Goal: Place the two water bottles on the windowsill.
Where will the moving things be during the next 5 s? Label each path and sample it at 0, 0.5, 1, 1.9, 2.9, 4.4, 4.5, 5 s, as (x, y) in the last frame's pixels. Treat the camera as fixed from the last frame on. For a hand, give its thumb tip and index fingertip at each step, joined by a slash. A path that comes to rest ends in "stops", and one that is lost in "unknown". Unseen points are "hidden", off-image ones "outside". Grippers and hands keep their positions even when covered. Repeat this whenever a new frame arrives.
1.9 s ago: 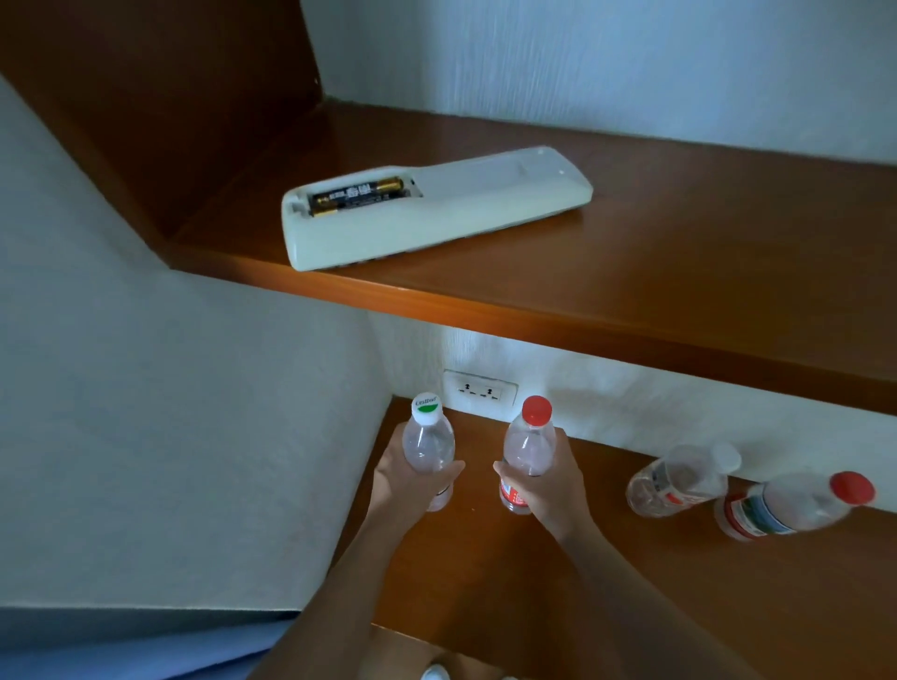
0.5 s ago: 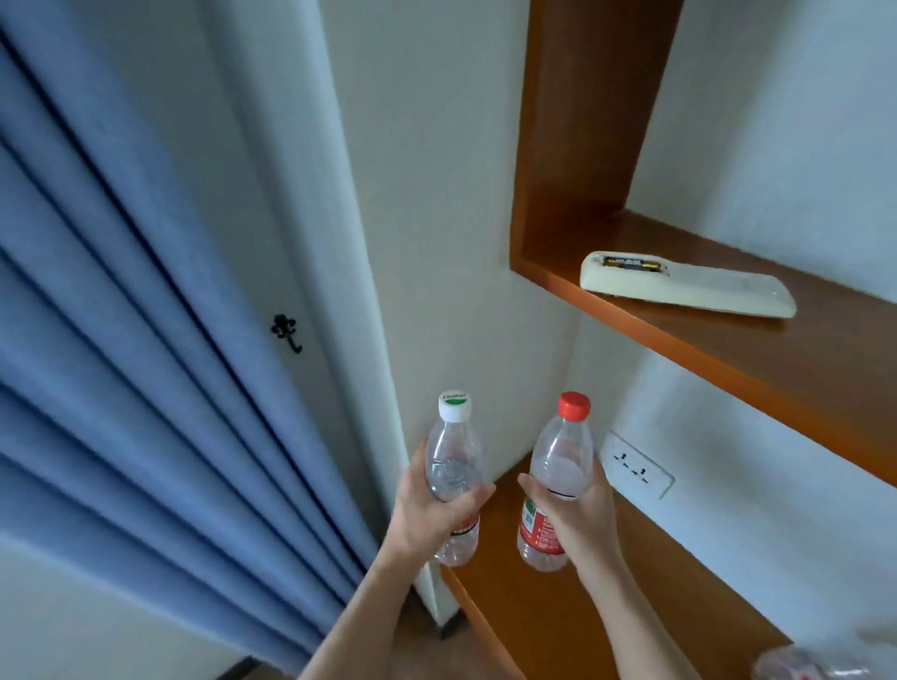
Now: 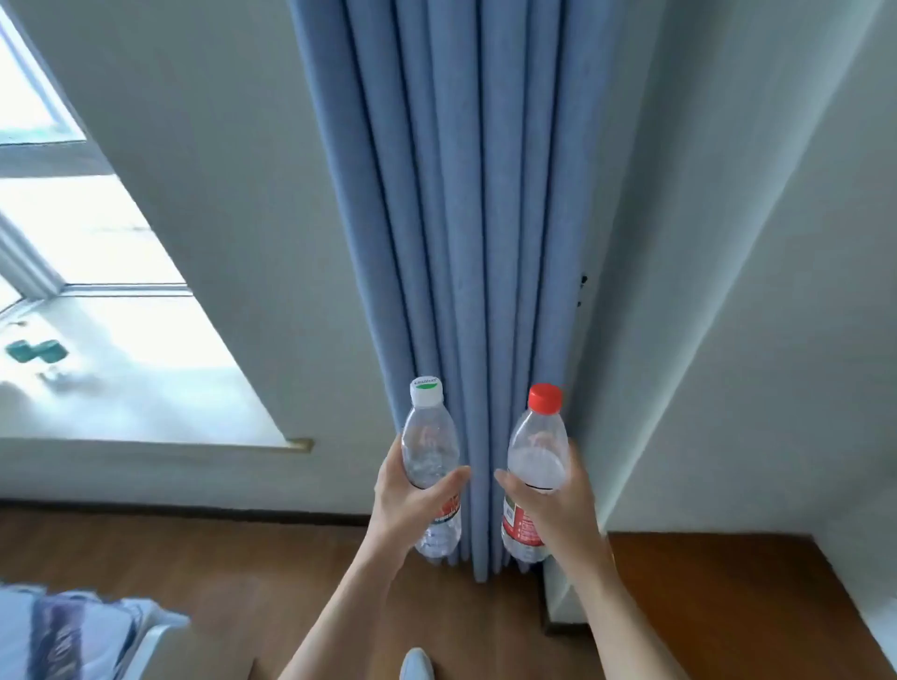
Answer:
clear bottle with green-and-white cap: (432, 467) (125, 522) outside outside outside outside outside outside
clear bottle with red cap and red label: (534, 474) (254, 468) (68, 416) outside outside outside outside outside
left hand: (470, 476)/(442, 447) (180, 495)/(132, 490) outside outside outside outside outside outside
right hand: (495, 479)/(525, 440) (215, 500)/(241, 449) (29, 441)/(59, 399) outside outside outside outside outside

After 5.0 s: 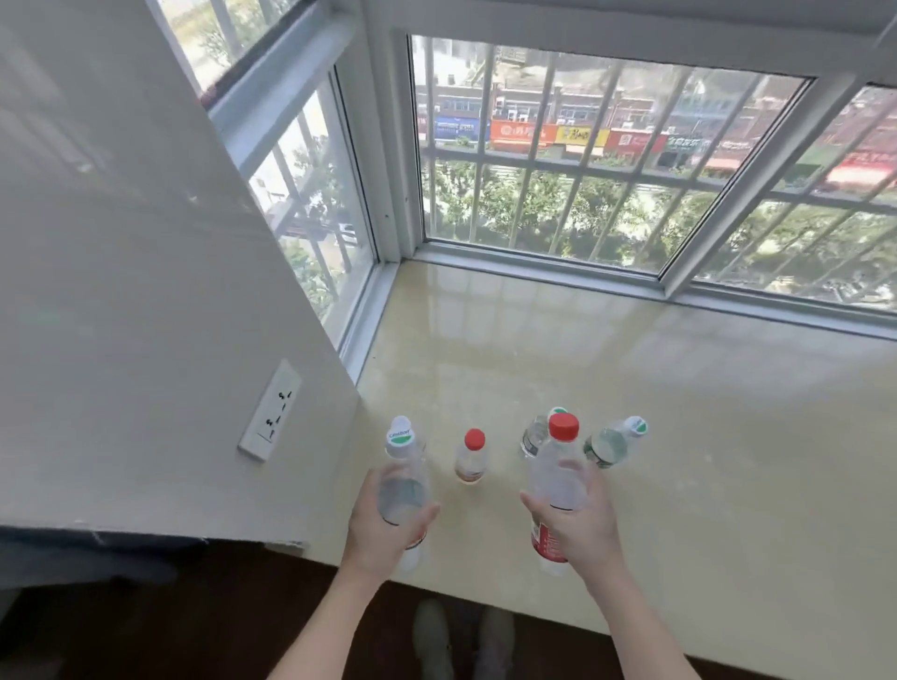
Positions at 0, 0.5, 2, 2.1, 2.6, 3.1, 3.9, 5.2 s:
clear bottle with red cap and red label: (558, 489) (518, 492) (486, 504) (486, 504) (486, 504) (486, 504) hidden hidden
left hand: (435, 518)/(413, 482) (430, 516)/(405, 482) (404, 544)/(371, 497) (390, 549)/(362, 498) (370, 447)/(362, 388) (608, 372)/(595, 294) outside unknown
right hand: (519, 500)/(554, 471) (492, 511)/(515, 482) (480, 548)/(508, 495) (502, 552)/(521, 492) (556, 420)/(555, 365) (714, 384)/(733, 327) outside unknown

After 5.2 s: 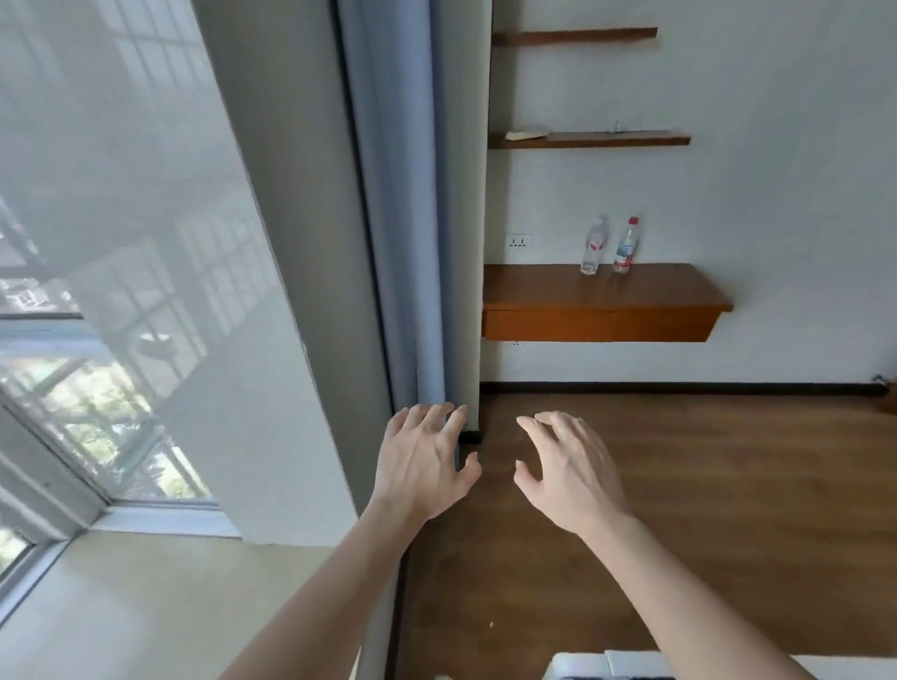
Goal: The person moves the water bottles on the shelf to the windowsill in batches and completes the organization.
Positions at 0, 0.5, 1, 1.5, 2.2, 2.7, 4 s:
clear bottle with white cap and red label: (594, 245) (594, 245) (594, 245) (594, 245) (594, 245) (594, 245) (601, 223)
red-capped bottle with picture label: (626, 245) (626, 245) (626, 245) (626, 245) (626, 245) (626, 245) (637, 222)
left hand: (473, 455)/(459, 418) (510, 328)/(505, 305) (581, 286)/(579, 265) (636, 247)/(631, 233) (629, 231)/(622, 223) (603, 243)/(586, 237) (613, 224)/(599, 219)
right hand: (523, 468)/(527, 430) (535, 348)/(547, 323) (598, 303)/(612, 284) (652, 257)/(664, 245) (651, 230)/(658, 220) (637, 240)/(645, 233) (627, 220)/(633, 215)

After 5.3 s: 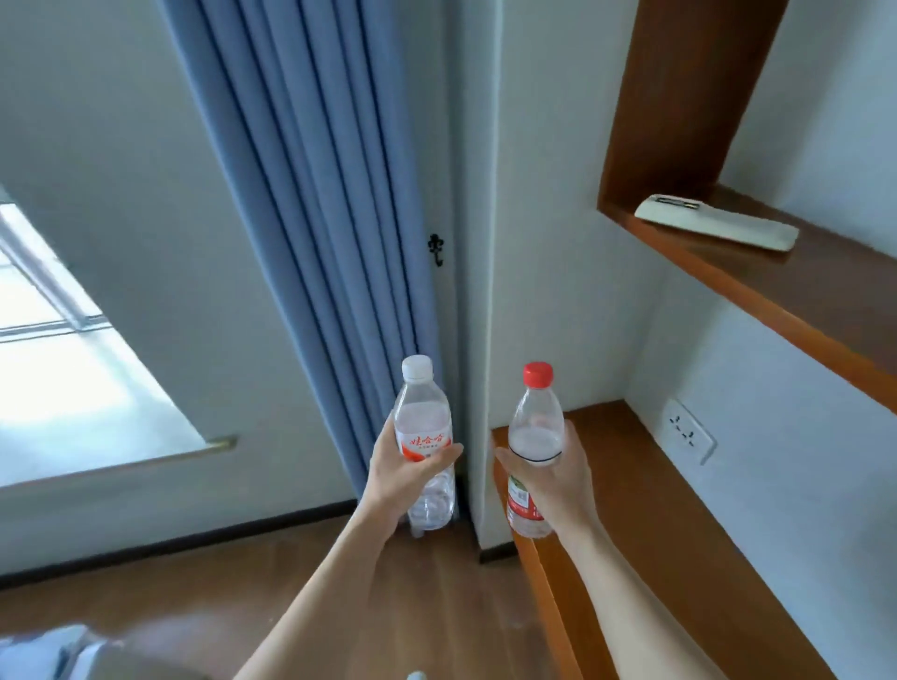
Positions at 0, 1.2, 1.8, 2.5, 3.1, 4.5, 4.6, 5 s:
clear bottle with white cap and red label: (425, 443) outside outside outside outside outside outside outside
red-capped bottle with picture label: (534, 451) outside outside outside outside outside outside outside
left hand: (458, 454)/(434, 430) outside outside outside outside outside outside outside
right hand: (496, 453)/(529, 424) outside outside outside outside outside outside outside

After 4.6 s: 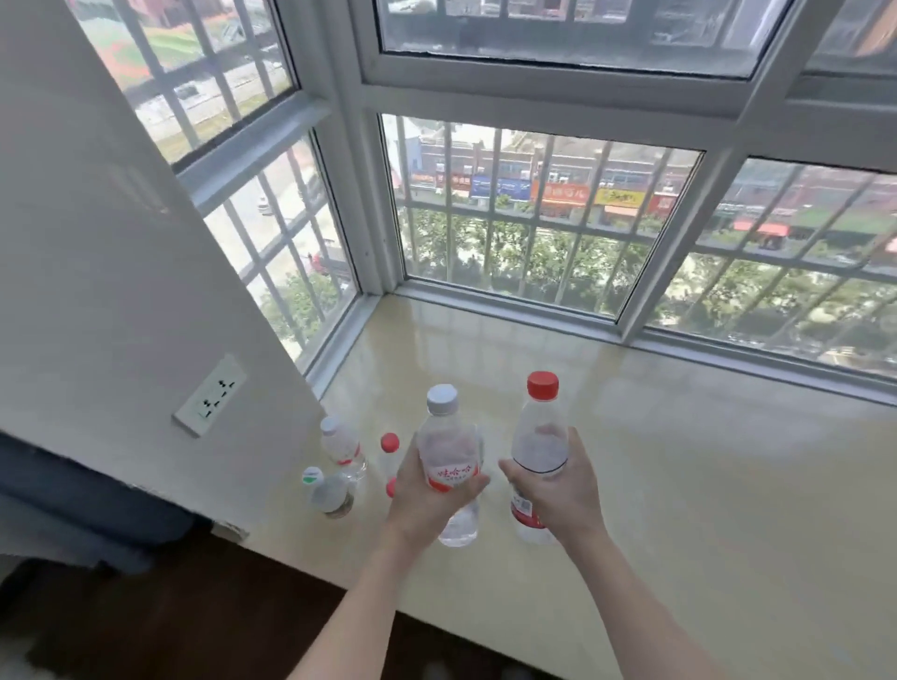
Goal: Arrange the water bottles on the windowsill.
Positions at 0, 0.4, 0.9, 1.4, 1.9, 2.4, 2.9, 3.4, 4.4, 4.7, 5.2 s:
clear bottle with white cap and red label: (451, 465) (471, 482) (470, 498) (468, 507) stops
red-capped bottle with picture label: (538, 457) (541, 486) (531, 504) (526, 524) (522, 528) stops
left hand: (482, 487)/(458, 450) (496, 513)/(469, 487) (488, 527)/(472, 489) (480, 537)/(472, 496) (485, 535)/(463, 507) (458, 572)/(429, 522) (478, 531)/(440, 489) (475, 521)/(462, 493) (465, 545)/(441, 501) (377, 588)/(358, 550) (329, 524)/(301, 485)
right hand: (500, 469)/(533, 440) (507, 502)/(541, 481) (501, 523)/(529, 498) (500, 546)/(525, 518) (494, 545)/(523, 521) (514, 570)/(553, 520) (500, 553)/(537, 506) (507, 545)/(525, 511) (522, 588)/(559, 547) (456, 619)/(482, 578) (379, 541)/(428, 515)

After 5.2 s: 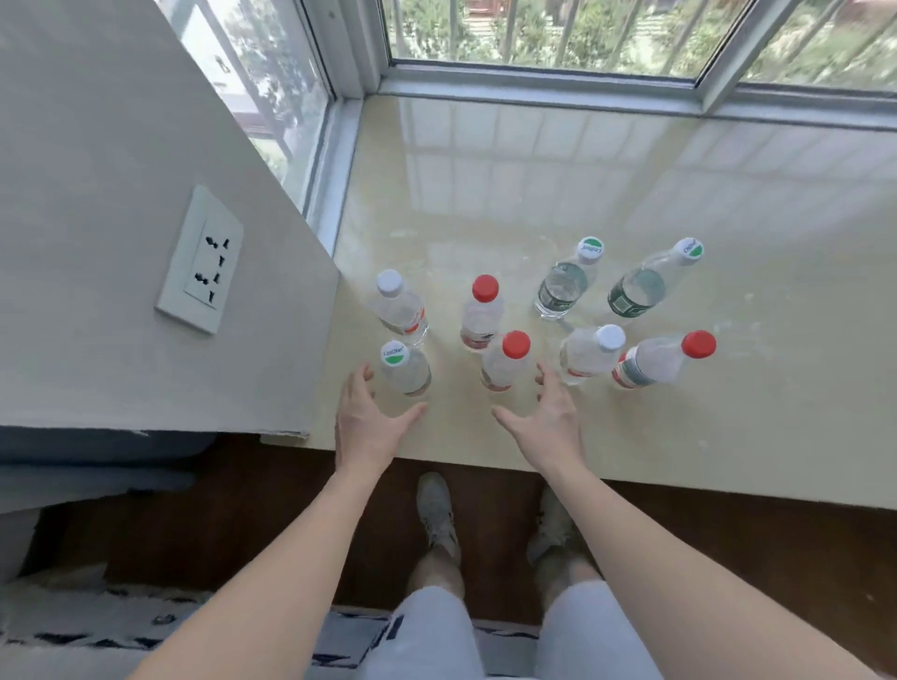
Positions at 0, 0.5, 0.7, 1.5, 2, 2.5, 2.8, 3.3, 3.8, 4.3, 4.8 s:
clear bottle with green-and-white cap: (406, 369) (406, 361) (404, 356) (404, 346) stops
clear bottle with red cap and red label: (505, 362) (505, 362) (504, 359) (490, 350) stops
clear bottle with white cap and red label: (401, 307) (401, 307) (401, 307) (401, 307) (401, 307) (401, 307) (401, 307) (405, 296) (414, 270) (414, 261) (414, 261)
clear bottle with red cap and red label: (482, 314) (482, 314) (482, 314) (482, 314) (482, 314) (482, 314) (482, 314) (482, 314) (479, 301) (480, 273) (482, 264)
left hand: (425, 404)/(366, 367) (430, 382)/(404, 349) (426, 378)/(404, 343) (425, 369)/(408, 332) (419, 377)/(392, 328) (364, 322)/(349, 271) (392, 320)/(384, 269) (406, 320)/(408, 269) (420, 291)/(416, 245) (422, 280)/(416, 233) (422, 280)/(415, 234)
right hand: (494, 410)/(540, 366) (480, 382)/(519, 353) (476, 376)/(511, 351) (465, 369)/(495, 350) (464, 379)/(509, 338) (464, 317)/(529, 277) (509, 281)/(522, 261) (492, 307)/(508, 269) (472, 318)/(480, 273) (467, 289)/(484, 255) (464, 279)/(488, 251)

